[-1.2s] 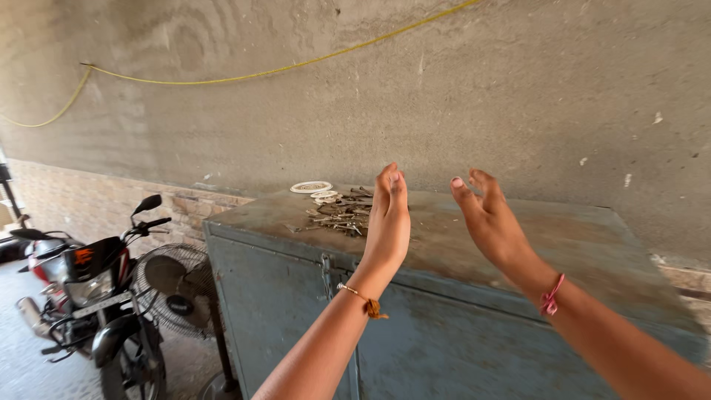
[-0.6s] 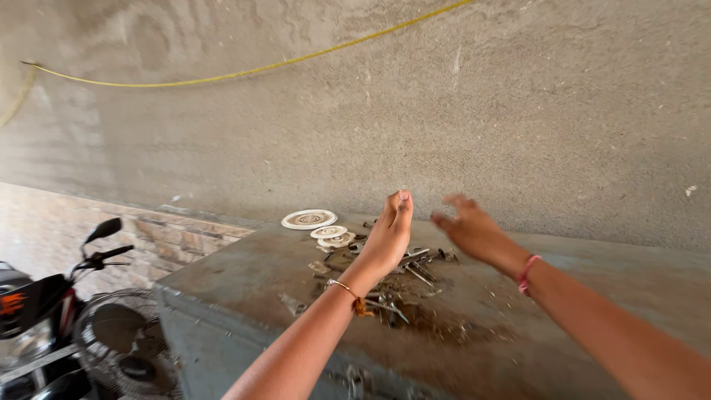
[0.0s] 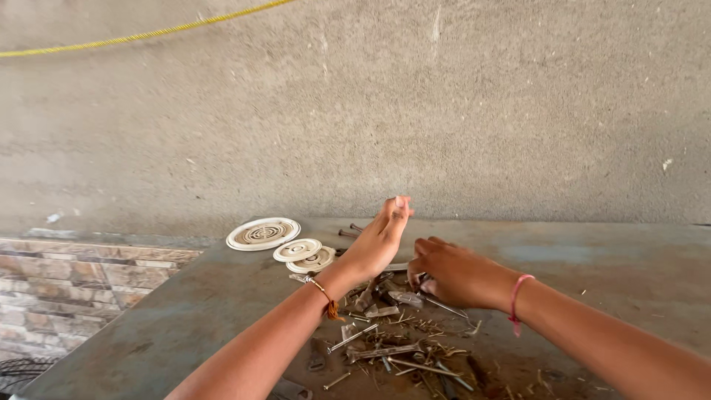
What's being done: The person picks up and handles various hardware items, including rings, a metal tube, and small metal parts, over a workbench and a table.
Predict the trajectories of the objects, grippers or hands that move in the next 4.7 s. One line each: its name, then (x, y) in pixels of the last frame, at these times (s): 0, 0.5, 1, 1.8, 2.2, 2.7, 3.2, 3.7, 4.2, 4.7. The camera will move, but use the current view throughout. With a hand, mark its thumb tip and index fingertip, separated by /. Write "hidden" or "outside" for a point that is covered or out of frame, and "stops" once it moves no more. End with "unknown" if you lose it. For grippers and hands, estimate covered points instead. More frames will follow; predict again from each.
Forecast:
thin dark metal rod: hidden (428, 211) (359, 201) (380, 223) (347, 205) (340, 209) (362, 228) (363, 230) (349, 216) (327, 200)
thick rusty bolt: (366, 296) (366, 296) (366, 296) (366, 296) (366, 296) (368, 293) (380, 231) (375, 240) (358, 227) (339, 211)
left hand: (403, 205)/(405, 203) (424, 230)/(425, 234) (379, 210)/(381, 213) (386, 223)/(399, 230) (354, 201)/(366, 210) (344, 200)/(353, 205) (368, 222)/(381, 231) (368, 220)/(384, 233) (353, 209)/(367, 213) (330, 191)/(340, 195)
right hand: (428, 287)/(413, 285) (430, 216)/(430, 216) (449, 264)/(434, 258) (405, 246)/(407, 247) (395, 249)/(398, 245) (380, 290)/(378, 288) (390, 222)/(388, 225) (391, 229)/(382, 228) (400, 232)/(397, 232) (403, 237)/(404, 234)

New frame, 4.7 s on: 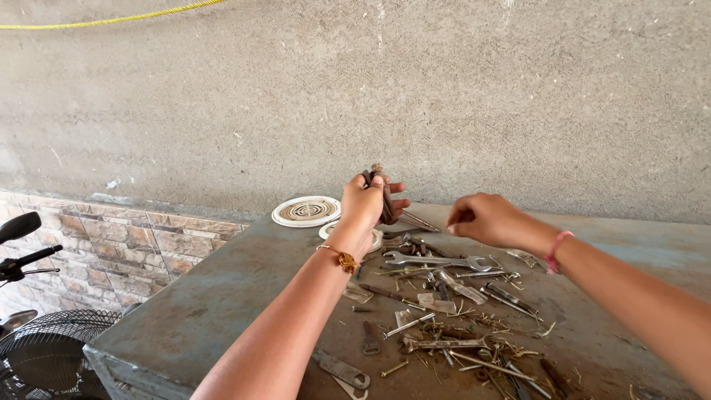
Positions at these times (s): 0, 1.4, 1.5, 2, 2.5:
thin dark metal rod: (372, 186) (374, 205) (374, 207) (390, 227) (425, 215)
thick rusty bolt: (384, 198) (385, 216) (386, 216) (398, 231) (435, 215)
slim rusty bolt: hidden (428, 225) (420, 215) (408, 228) (450, 215)
left hand: (376, 176)/(386, 181) (379, 196)/(388, 205) (379, 197)/(388, 207) (388, 205)/(398, 221) (400, 174)/(440, 203)
right hand: (451, 230)/(452, 227) (413, 219)/(408, 216) (414, 207)/(415, 205) (407, 211)/(408, 226) (450, 190)/(442, 217)

